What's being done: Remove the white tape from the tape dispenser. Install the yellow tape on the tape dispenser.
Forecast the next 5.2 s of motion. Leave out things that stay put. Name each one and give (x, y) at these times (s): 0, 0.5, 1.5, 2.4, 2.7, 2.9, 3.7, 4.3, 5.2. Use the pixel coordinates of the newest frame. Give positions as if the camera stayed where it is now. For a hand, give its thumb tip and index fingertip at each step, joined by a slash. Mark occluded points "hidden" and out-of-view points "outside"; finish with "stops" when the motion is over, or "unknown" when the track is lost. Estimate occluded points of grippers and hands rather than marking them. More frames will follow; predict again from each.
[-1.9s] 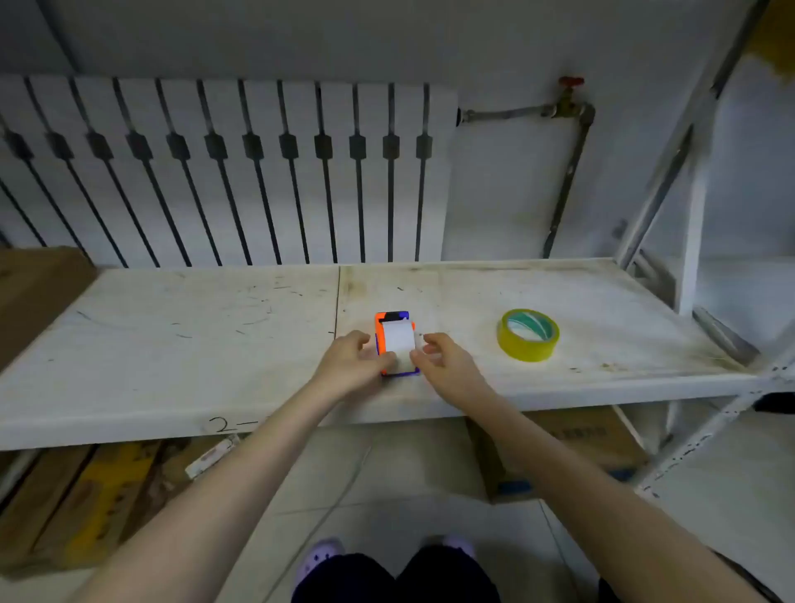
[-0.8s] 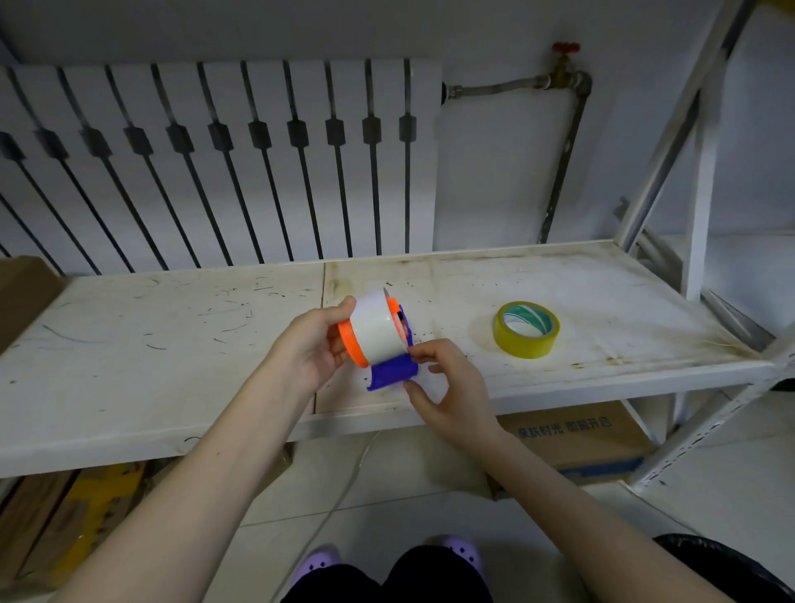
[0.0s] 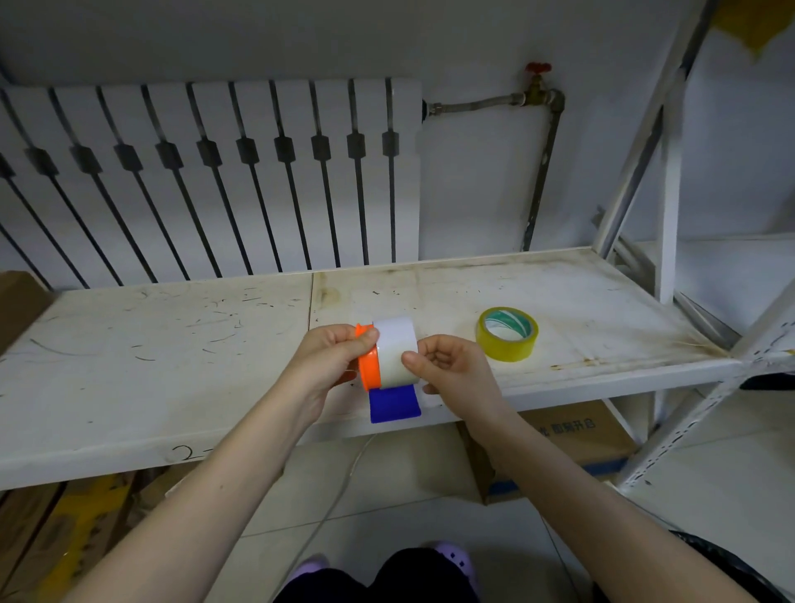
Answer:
orange and blue tape dispenser: (385, 373) (362, 360) (392, 348) (364, 346) (362, 332) (361, 333) (364, 344) (369, 348) (383, 371)
white tape roll: (396, 352) (454, 331) (586, 332) stops
yellow tape roll: (507, 333) (507, 333) (507, 326) (428, 338) (411, 340) (403, 347) (398, 355) (366, 357) (372, 388)
left hand: (380, 330)/(378, 344) (362, 341)/(360, 344) (388, 335)/(389, 332) (359, 347)/(364, 345) (363, 340)/(360, 332) (365, 343)/(356, 333) (346, 322)/(366, 330) (369, 348)/(370, 351) (368, 405)/(378, 385)
right hand: (404, 353)/(411, 357) (459, 339)/(461, 332) (488, 340)/(493, 331) (451, 328)/(441, 333) (425, 333)/(414, 337) (417, 340)/(407, 343) (408, 351)/(399, 329) (411, 360)/(406, 326) (385, 386)/(404, 363)

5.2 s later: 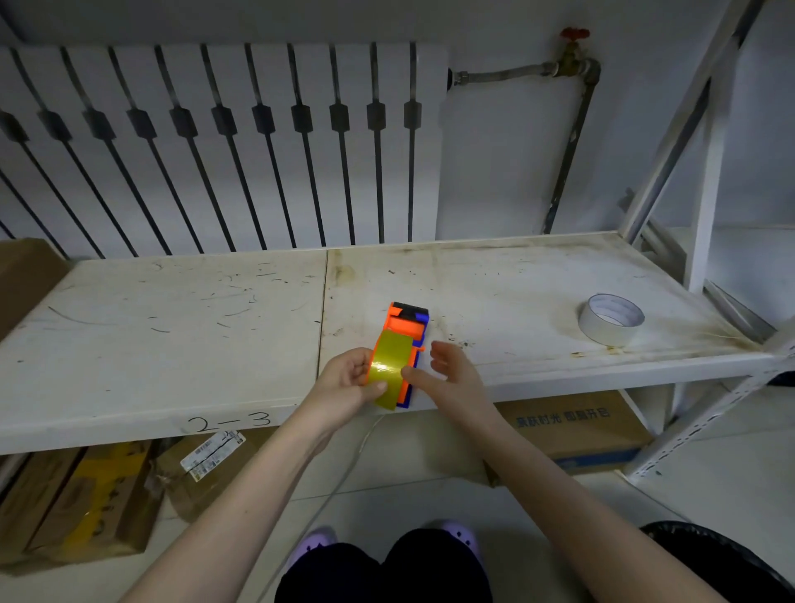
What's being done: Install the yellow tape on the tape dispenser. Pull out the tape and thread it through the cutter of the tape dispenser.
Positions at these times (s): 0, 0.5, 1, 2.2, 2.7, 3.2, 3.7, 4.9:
orange and blue tape dispenser: (401, 352) (402, 350) (405, 350) (404, 363) (393, 366) (395, 363) (383, 371) (398, 363)
yellow tape roll: (389, 368) (379, 373) (383, 361) (386, 342) (383, 335) (383, 340) (369, 343) (386, 337)
left hand: (385, 386)/(396, 366) (372, 353)/(381, 368) (378, 331)/(384, 344) (408, 364)/(391, 324) (413, 356)/(396, 324) (395, 359)/(378, 314) (387, 355)/(379, 338) (403, 342)/(384, 323)
right hand: (403, 367)/(422, 345) (379, 389)/(402, 337) (381, 386)/(402, 325) (400, 304)/(401, 313) (401, 303)/(399, 305) (393, 301)/(393, 310) (374, 311)/(374, 313) (406, 296)/(402, 300)

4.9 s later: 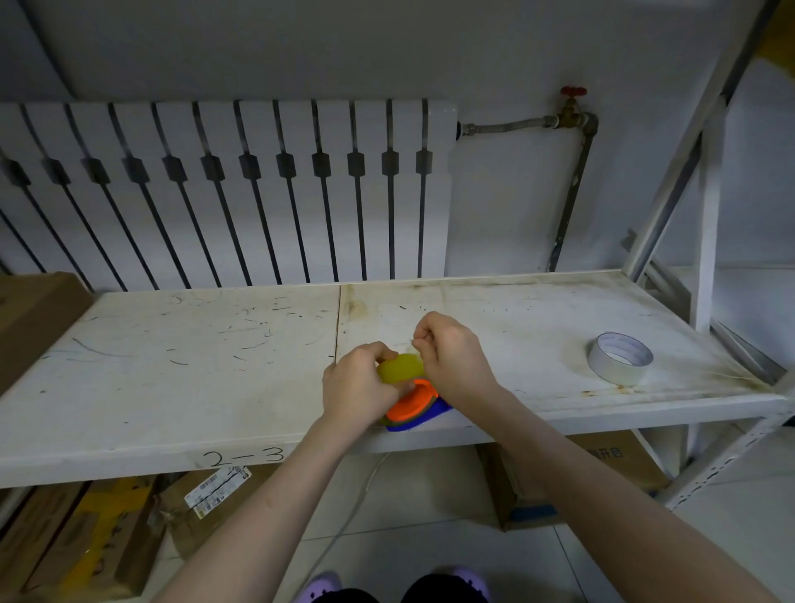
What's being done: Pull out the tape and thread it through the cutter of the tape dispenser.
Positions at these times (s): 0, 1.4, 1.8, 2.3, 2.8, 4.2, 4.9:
orange and blue tape dispenser: (412, 400) (419, 398) (412, 407) (423, 405) (400, 395) (396, 402) (378, 401)
yellow tape roll: (401, 374) (399, 386) (401, 388) (402, 393) (374, 390) (378, 394) (353, 392)
left hand: (418, 380)/(398, 360) (412, 395)/(391, 364) (409, 401)/(388, 372) (406, 400)/(393, 362) (370, 402)/(364, 366) (379, 399)/(372, 371) (351, 399)/(353, 367)
right hand: (421, 335)/(417, 338) (477, 324)/(469, 323) (417, 318)/(408, 321) (463, 285)/(460, 284) (489, 349)/(486, 347) (404, 335)/(411, 336) (471, 306)/(481, 301)

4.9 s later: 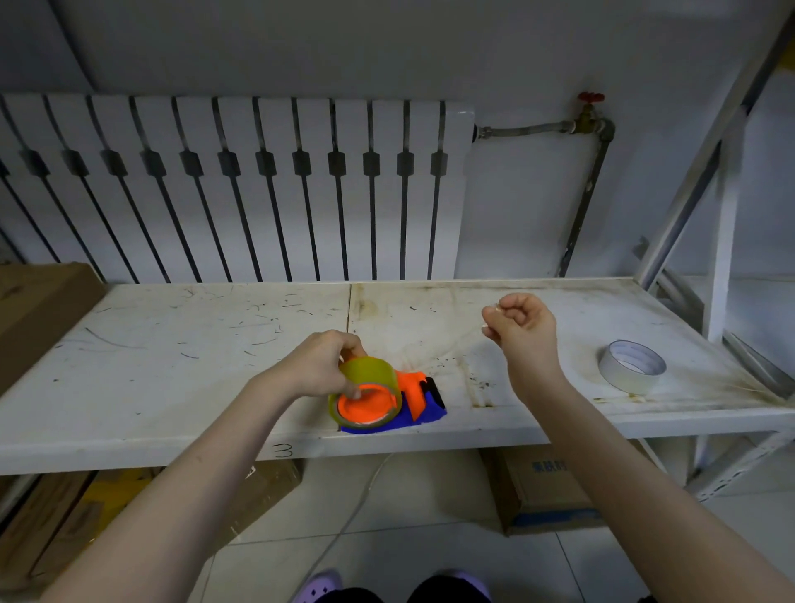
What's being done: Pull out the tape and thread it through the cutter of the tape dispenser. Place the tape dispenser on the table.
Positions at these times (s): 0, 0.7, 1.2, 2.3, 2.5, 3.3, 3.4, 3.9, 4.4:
orange and blue tape dispenser: (390, 402) (412, 401) (413, 402) (414, 403) (415, 403) (417, 403) stops
yellow tape roll: (365, 392) (350, 381) (349, 383) (345, 381) (346, 380) (348, 383) (348, 382) (349, 382) (353, 377)
left hand: (363, 398)/(365, 366) (422, 385)/(428, 376) (405, 403)/(413, 393) (398, 391)/(410, 396) (400, 389)/(407, 396) (405, 390)/(427, 384) (402, 392)/(413, 397) (401, 393)/(409, 400) (413, 397)/(414, 407)
right hand: (487, 309)/(498, 304) (484, 368)/(496, 356) (474, 379)/(484, 363) (469, 389)/(475, 374) (471, 386)/(475, 369) (467, 371)/(472, 360) (466, 371)/(472, 360) (469, 372)/(473, 361) (480, 382)/(479, 367)

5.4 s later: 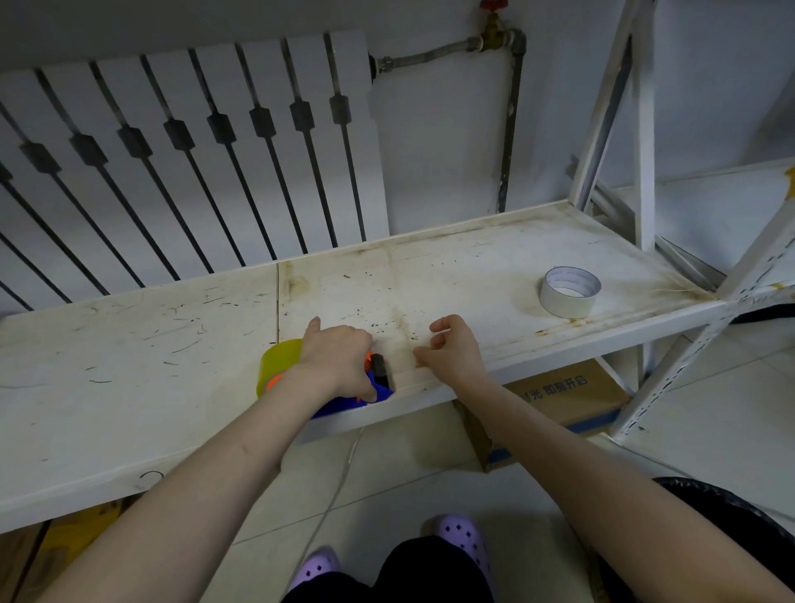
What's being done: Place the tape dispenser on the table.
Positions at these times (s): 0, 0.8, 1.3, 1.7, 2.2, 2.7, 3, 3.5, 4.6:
left hand: (376, 393)/(361, 361) (375, 395)/(364, 363) (376, 395)/(366, 360) (375, 395)/(367, 359) (373, 391)/(370, 339) (352, 370)/(366, 361) (366, 375)/(370, 356) (366, 383)/(360, 373) (401, 397)/(378, 365)
right hand: (416, 347)/(431, 326) (422, 359)/(431, 340) (423, 361)/(435, 341) (425, 355)/(437, 332) (437, 357)/(441, 331) (438, 356)/(438, 339) (420, 356)/(421, 357) (395, 354)/(426, 363) (411, 355)/(423, 364)

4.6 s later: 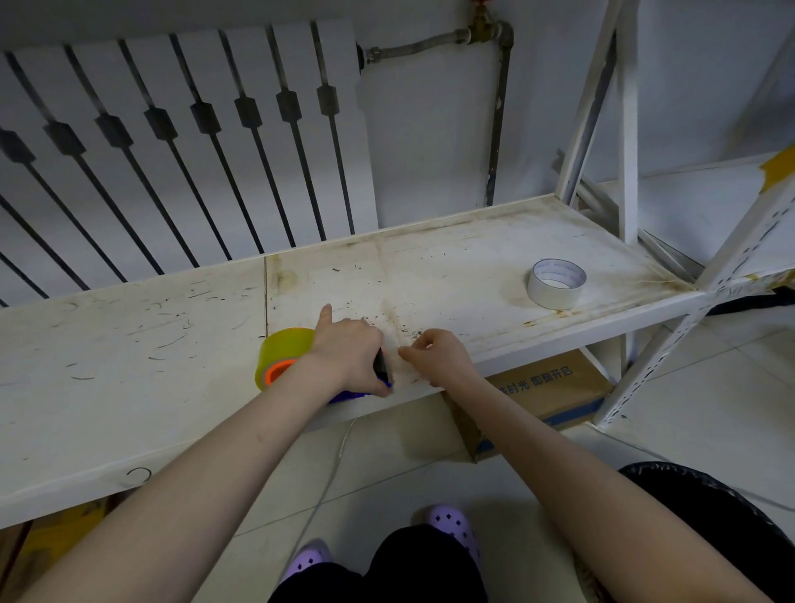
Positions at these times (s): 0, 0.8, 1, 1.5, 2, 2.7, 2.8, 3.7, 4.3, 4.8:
orange and blue tape dispenser: (348, 377) (331, 373) (332, 372) (314, 368) (300, 358) (311, 358) (309, 359) (317, 353) (319, 337) (319, 339)
yellow tape roll: (284, 356) (258, 351) (257, 352) (272, 393) (269, 384) (279, 386) (277, 387) (291, 382) (312, 369) (313, 369)
left hand: (392, 389)/(369, 357) (363, 387)/(362, 340) (365, 387)/(362, 340) (339, 381)/(339, 332) (327, 364)/(322, 311) (345, 362)/(336, 311) (343, 362)/(334, 311) (347, 360)/(337, 310) (344, 345)/(325, 291) (341, 345)/(324, 293)
right hand: (401, 347)/(414, 355) (405, 346)/(408, 349) (413, 346)/(415, 350) (411, 354)/(400, 374) (373, 323)/(368, 332) (403, 323)/(393, 327) (399, 327)/(388, 331) (401, 329)/(393, 330) (361, 303)/(350, 332) (357, 316)/(354, 329)

